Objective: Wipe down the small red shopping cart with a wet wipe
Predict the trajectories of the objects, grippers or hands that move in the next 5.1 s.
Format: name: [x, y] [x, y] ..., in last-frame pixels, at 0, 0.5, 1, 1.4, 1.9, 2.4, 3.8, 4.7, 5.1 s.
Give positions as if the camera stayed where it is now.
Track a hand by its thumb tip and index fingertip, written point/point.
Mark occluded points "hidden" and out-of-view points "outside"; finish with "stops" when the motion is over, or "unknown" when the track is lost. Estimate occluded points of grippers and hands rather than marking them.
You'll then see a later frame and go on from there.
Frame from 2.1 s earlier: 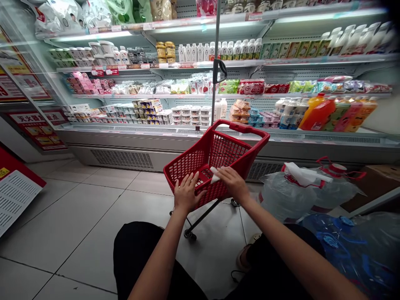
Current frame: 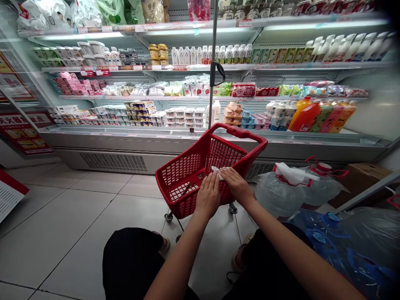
small red shopping cart: [209, 168] [208, 169] [208, 170] [208, 169] [209, 170] [209, 170] [209, 169] [211, 168] [217, 167]
white wet wipe: [217, 172] [226, 170] [236, 164] [232, 169] [222, 174] [221, 173] [209, 185] [214, 179] [215, 179]
left hand: [217, 191]/[218, 175] [217, 193]/[219, 174] [217, 196]/[219, 177] [218, 195]/[219, 178] [221, 195]/[222, 176] [222, 196]/[223, 176] [198, 208]/[205, 188] [197, 209]/[200, 191] [195, 202]/[199, 183]
right hand: [227, 180]/[217, 172] [235, 174]/[226, 167] [246, 170]/[236, 162] [244, 173]/[232, 166] [232, 183]/[222, 175] [231, 183]/[220, 174] [220, 191]/[208, 184] [221, 181]/[215, 178] [223, 183]/[214, 175]

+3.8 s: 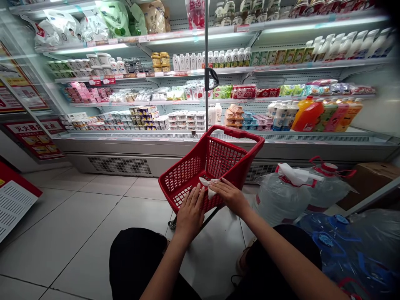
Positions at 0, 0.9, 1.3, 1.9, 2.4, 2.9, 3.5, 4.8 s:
small red shopping cart: [209, 170] [212, 169] [218, 169] [221, 168] stops
white wet wipe: [209, 186] [215, 180] [216, 180] [224, 177] [221, 180] [206, 191] [197, 196] [214, 199]
left hand: [199, 208]/[205, 188] [198, 209]/[202, 191] [196, 203]/[200, 184] [200, 203]/[203, 182] [198, 203]/[202, 183] [199, 202]/[202, 184] [192, 200]/[195, 194] [207, 208]/[206, 186]
right hand: [221, 192]/[209, 184] [222, 182]/[215, 179] [224, 184]/[215, 177] [232, 184]/[222, 174] [231, 186]/[219, 177] [219, 195]/[207, 187] [206, 201]/[195, 193] [220, 207]/[209, 198]

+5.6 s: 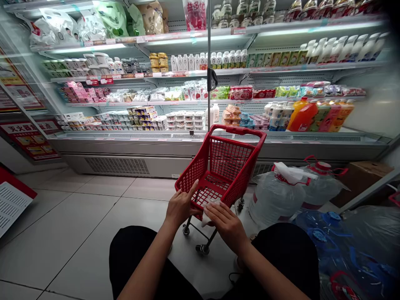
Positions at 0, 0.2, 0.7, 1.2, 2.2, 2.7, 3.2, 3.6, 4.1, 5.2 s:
small red shopping cart: [219, 171] [217, 170] [209, 171] [204, 168] [199, 167] stops
white wet wipe: [209, 212] [206, 210] [221, 206] [210, 193] [210, 198] [220, 199] [230, 190] [210, 202] [216, 199] [231, 187]
left hand: [200, 207]/[197, 181] [198, 206]/[198, 183] [204, 217]/[207, 199] [205, 212]/[205, 192] [200, 212]/[207, 192] [210, 208]/[216, 189] [203, 209]/[211, 189] [202, 207]/[207, 189] [206, 208]/[211, 189] [198, 205]/[204, 188]
right hand: [214, 217]/[204, 208] [212, 217]/[201, 207] [230, 213]/[220, 204] [216, 206]/[207, 195] [217, 203]/[208, 195] [225, 206]/[218, 195] [237, 198]/[229, 188] [218, 209]/[207, 201] [223, 205]/[215, 194] [241, 192]/[230, 184]

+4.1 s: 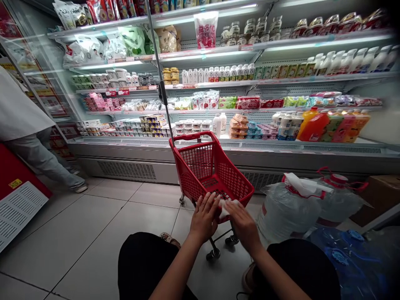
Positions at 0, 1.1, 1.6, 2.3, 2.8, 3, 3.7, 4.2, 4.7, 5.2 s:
small red shopping cart: [209, 175] [208, 176] [207, 176] [208, 174] [208, 174] [209, 174] [214, 174] [215, 174] stops
white wet wipe: [225, 208] [240, 196] [229, 203] [217, 208] [218, 203] [217, 202] [221, 188] [225, 197] [231, 194] [226, 189]
left hand: [214, 217]/[220, 197] [206, 214]/[212, 196] [204, 215]/[211, 197] [222, 220]/[220, 197] [217, 216]/[231, 206] [215, 214]/[227, 206] [214, 185]/[221, 179] [218, 201]/[227, 192] [224, 201]/[232, 195] [217, 197]/[229, 189]
right hand: [232, 214]/[224, 203] [250, 203]/[240, 193] [239, 213]/[231, 202] [224, 217]/[215, 204] [238, 213]/[230, 198] [239, 212]/[230, 199] [254, 208]/[247, 198] [232, 210]/[228, 200] [242, 210]/[237, 202] [245, 210]/[239, 201]

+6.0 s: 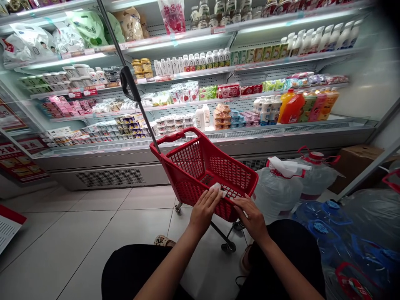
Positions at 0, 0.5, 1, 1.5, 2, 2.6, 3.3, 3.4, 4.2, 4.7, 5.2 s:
small red shopping cart: [204, 173] [205, 173] [204, 173] [193, 174] [191, 177] [195, 176] stops
white wet wipe: [217, 190] [203, 180] [206, 183] [193, 179] [200, 183] [193, 181] [199, 179] [186, 175] [196, 178] [199, 179] [185, 176]
left hand: [210, 202]/[220, 191] [200, 192]/[209, 181] [202, 189]/[208, 181] [188, 193]/[197, 180] [194, 199]/[204, 185] [188, 197]/[195, 180] [195, 197]/[202, 179] [186, 194]/[191, 175] [200, 197]/[202, 178] [196, 197]/[204, 180] [185, 193]/[190, 176]
right hand: [236, 207]/[231, 201] [226, 208]/[223, 192] [226, 205]/[221, 188] [217, 203]/[217, 182] [219, 204]/[219, 183] [222, 204]/[222, 183] [226, 201]/[223, 183] [226, 201]/[223, 183] [223, 202]/[223, 181] [225, 202]/[224, 181] [223, 198]/[226, 177]

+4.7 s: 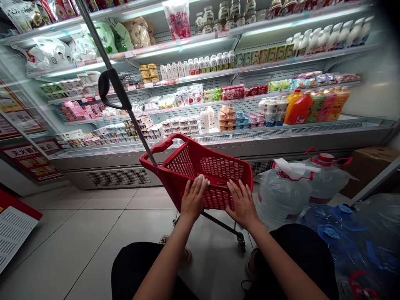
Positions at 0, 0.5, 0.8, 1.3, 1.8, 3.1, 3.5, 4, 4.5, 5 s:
white wet wipe: [204, 180] [190, 177] [201, 178] [172, 170] [170, 169] [215, 185] [200, 182] [195, 182] [213, 189] [208, 191]
left hand: [201, 197]/[209, 180] [190, 193]/[195, 176] [197, 195]/[204, 178] [179, 189]/[180, 171] [174, 187]/[176, 169] [207, 199]/[214, 181] [200, 195]/[202, 177] [190, 194]/[195, 176] [211, 199]/[212, 180] [199, 199]/[203, 178]
right hand: [230, 203]/[229, 182] [228, 199]/[231, 178] [209, 199]/[213, 178] [213, 201]/[216, 180] [215, 203]/[216, 182] [221, 205]/[218, 184] [216, 208]/[215, 185] [218, 209]/[214, 188] [219, 200]/[214, 183] [215, 199]/[210, 185]

